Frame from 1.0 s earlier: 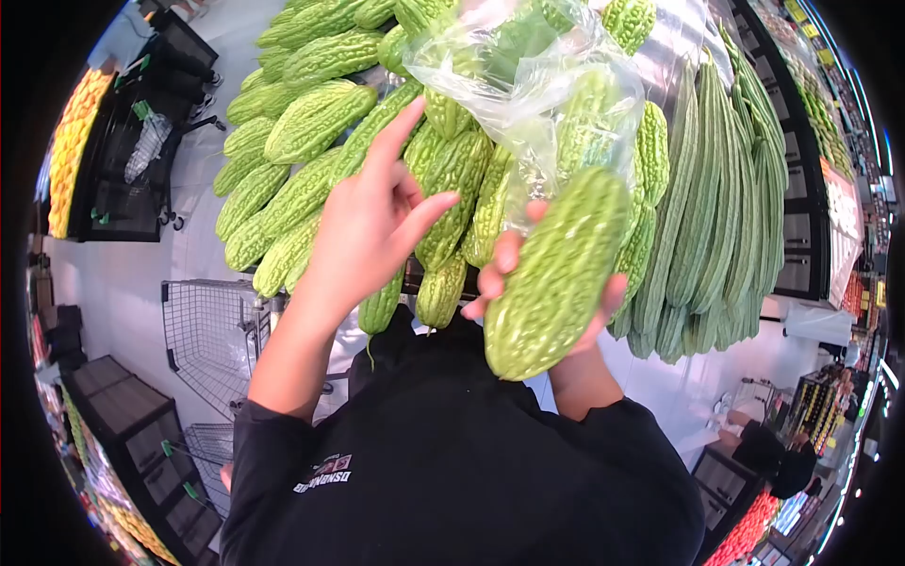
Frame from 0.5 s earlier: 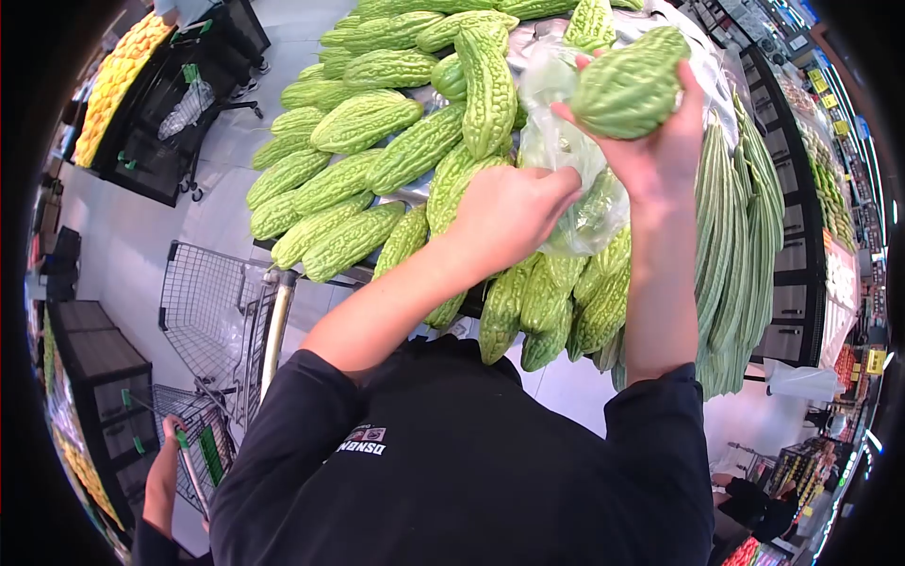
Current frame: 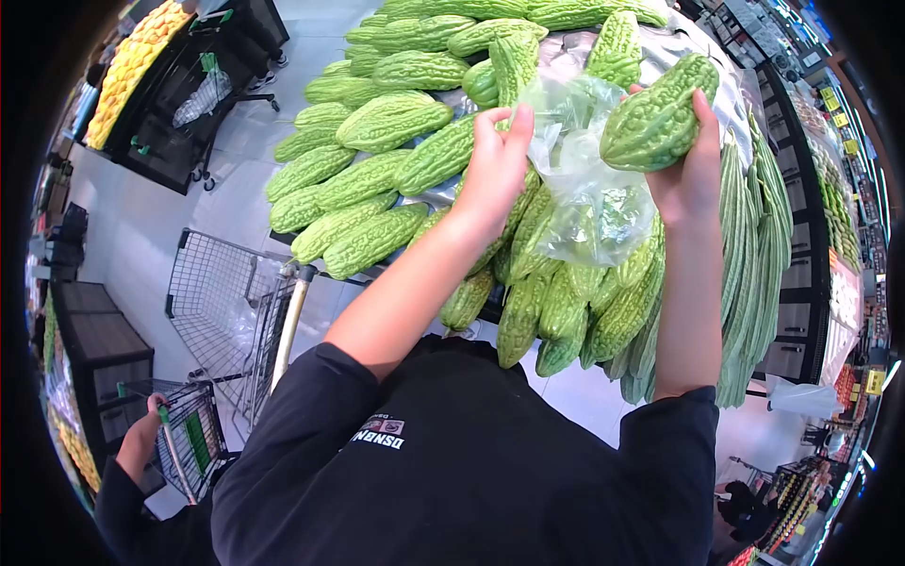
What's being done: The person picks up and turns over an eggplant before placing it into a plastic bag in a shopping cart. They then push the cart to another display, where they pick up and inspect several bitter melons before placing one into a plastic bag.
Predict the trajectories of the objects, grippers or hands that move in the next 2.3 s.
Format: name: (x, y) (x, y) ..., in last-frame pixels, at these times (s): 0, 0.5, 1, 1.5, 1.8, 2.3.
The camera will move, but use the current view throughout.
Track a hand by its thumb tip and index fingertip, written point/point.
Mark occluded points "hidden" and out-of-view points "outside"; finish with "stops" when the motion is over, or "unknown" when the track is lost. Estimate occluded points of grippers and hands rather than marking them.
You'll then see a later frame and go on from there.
green bitter melon: (658, 117) (585, 63) (561, 171) (572, 195) (573, 197) (571, 203)
clear plastic bag: (587, 173) (571, 153) (568, 163) (564, 167) stops
left hand: (533, 118)/(528, 119) (531, 61)/(524, 38) (538, 19)/outside (548, 159)/(526, 92) (560, 146)/(557, 111) (563, 144)/(561, 108)
right hand: (694, 93)/(657, 83) (578, 69)/(593, 50) (578, 112)/(599, 102) (554, 115)/(577, 102) (576, 129)/(586, 136) (621, 201)/(621, 175)

